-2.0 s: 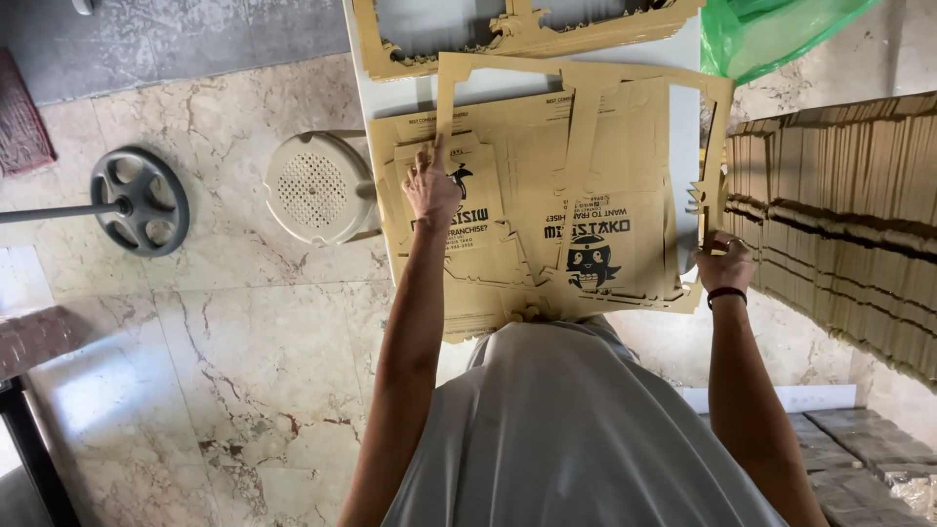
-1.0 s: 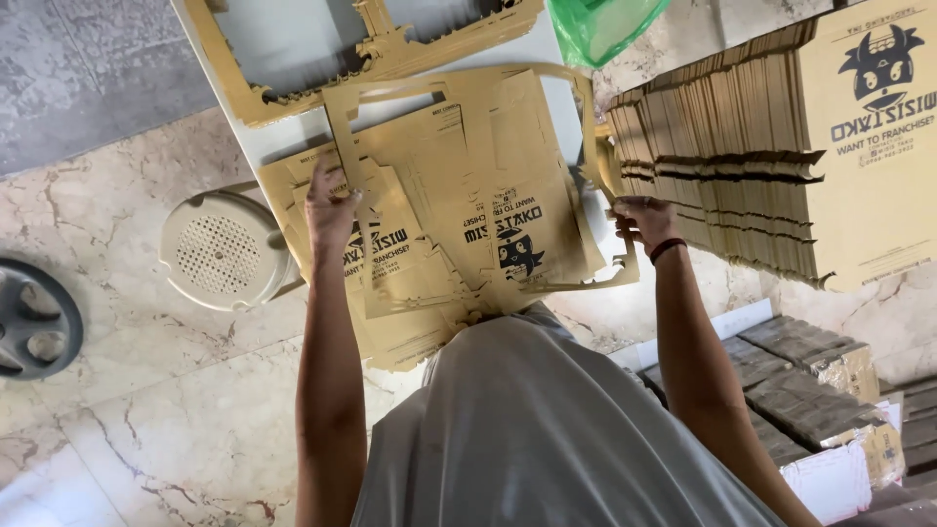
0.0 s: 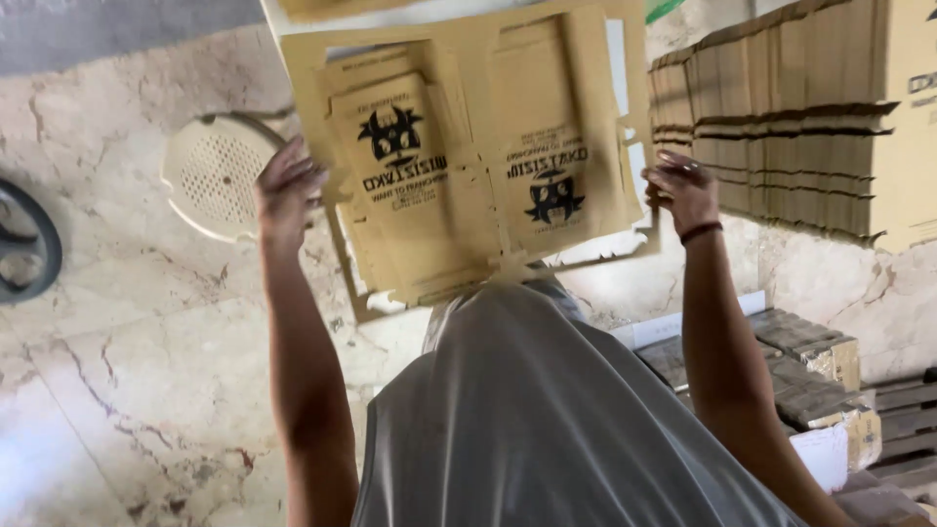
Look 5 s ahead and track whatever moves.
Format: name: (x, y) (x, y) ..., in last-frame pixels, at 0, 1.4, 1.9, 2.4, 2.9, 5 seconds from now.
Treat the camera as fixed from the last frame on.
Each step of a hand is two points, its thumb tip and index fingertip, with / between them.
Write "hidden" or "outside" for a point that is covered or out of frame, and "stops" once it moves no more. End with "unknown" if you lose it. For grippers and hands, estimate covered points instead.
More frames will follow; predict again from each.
cardboard offcut frame: (480, 154) outside outside outside outside outside
left hand: (322, 175)/(299, 141) (335, 99)/(281, 37) (276, 15)/outside (283, 25)/outside (266, 21)/outside (325, 112)/(251, 47)
right hand: (653, 173)/(660, 158) (610, 13)/(626, 1) outside outside outside unknown

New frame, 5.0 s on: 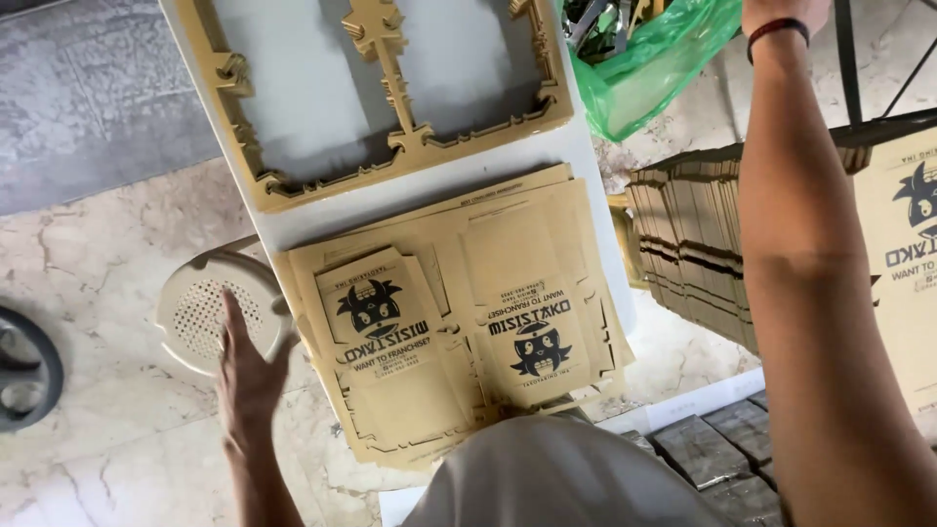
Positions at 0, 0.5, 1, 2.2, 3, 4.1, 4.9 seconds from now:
cardboard offcut frame: (457, 322) (457, 322) (457, 322) (458, 324) (467, 343) (465, 338) (455, 334)
left hand: (298, 334)/(222, 290) (355, 431)/(313, 412) (361, 427)/(324, 409) (344, 394)/(323, 371) (323, 406)/(343, 357) (350, 384)/(340, 360) (338, 378)/(315, 354)

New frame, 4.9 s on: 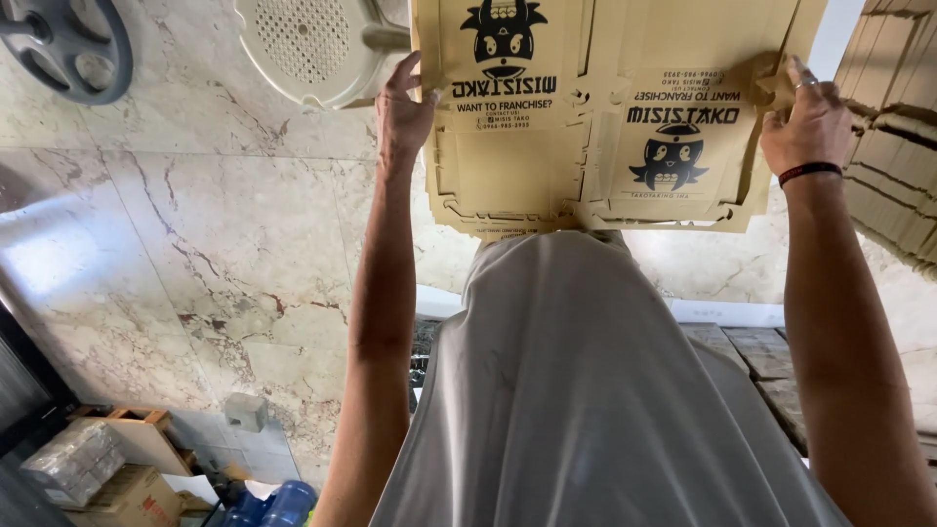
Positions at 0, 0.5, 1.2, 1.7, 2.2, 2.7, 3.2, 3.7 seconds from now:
cardboard offcut frame: (583, 88) (587, 90) (590, 96) (587, 99) (594, 98) (595, 102) (607, 94) (604, 96)
left hand: (436, 93)/(421, 50) (429, 104)/(430, 49) (415, 120)/(447, 79) (427, 122)/(442, 76) (419, 93)/(441, 61) (418, 106)/(448, 74) (422, 94)/(460, 51) (438, 85)/(448, 66)
right hand: (776, 117)/(795, 59) (769, 115)/(793, 58) (782, 125)/(774, 58) (793, 118)/(777, 66) (826, 133)/(824, 78) (817, 153)/(795, 106) (904, 118)/(922, 101) (841, 134)/(819, 87)

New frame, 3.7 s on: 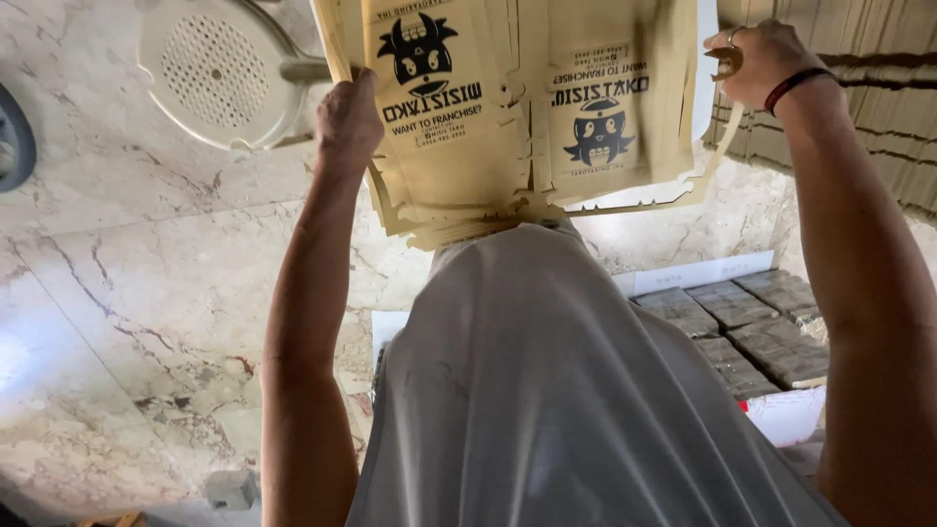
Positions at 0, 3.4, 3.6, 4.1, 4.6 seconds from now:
cardboard offcut frame: (524, 88) outside stops
bundle of printed box blanks: (436, 110) (436, 110) (434, 120) (443, 123) (520, 61)
left hand: (365, 106)/(371, 86) (348, 13)/outside (422, 168)/(360, 143) (399, 154)/(382, 146) (459, 102)/(442, 74)
right hand: (736, 82)/(708, 46) outside (525, 165)/(526, 158) (536, 140)/(537, 128) (648, 119)/(623, 120)

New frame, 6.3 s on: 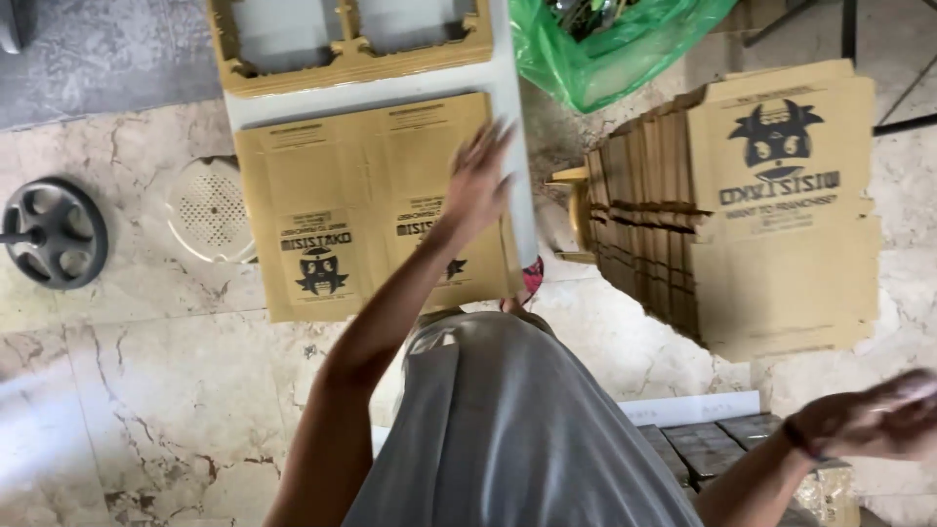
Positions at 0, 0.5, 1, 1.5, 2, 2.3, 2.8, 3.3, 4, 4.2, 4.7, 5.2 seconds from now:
large printed die-cut cardboard sheets: (373, 208) (370, 197) (353, 204) (354, 207) (363, 206) (367, 206) (376, 203) (365, 204) (362, 235) (360, 228) (355, 237) (372, 230)
left hand: (527, 176)/(520, 128) (385, 339)/(390, 315) (327, 337)/(331, 309) (284, 286)/(264, 271) (293, 289)/(270, 272) (294, 291)/(268, 273) (300, 292)/(275, 273) (293, 291)/(269, 273) (272, 299)/(274, 290) (265, 304)/(264, 293) (310, 309)/(280, 281) (449, 299)/(477, 249)

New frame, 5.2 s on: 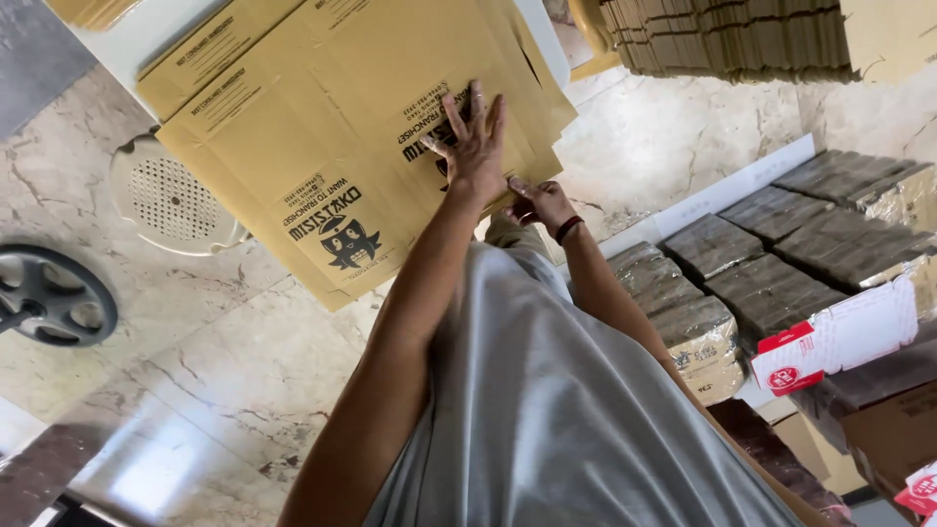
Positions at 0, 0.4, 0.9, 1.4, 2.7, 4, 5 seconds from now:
large printed die-cut cardboard sheets: (366, 132) (374, 124) (359, 122) (363, 133) (343, 129) (331, 131) (374, 146)
left hand: (489, 174)/(497, 97) (509, 180)/(490, 101) (482, 167)/(492, 101) (491, 115)/(461, 48) (469, 70)/(414, 4) (457, 86)/(452, 36) (388, 239)/(367, 189)
right hand: (510, 182)/(509, 207) (521, 175)/(519, 189) (512, 182)/(508, 201) (507, 110)/(520, 141) (485, 64)/(485, 89) (421, 3)/(445, 41) (429, 256)/(432, 261)

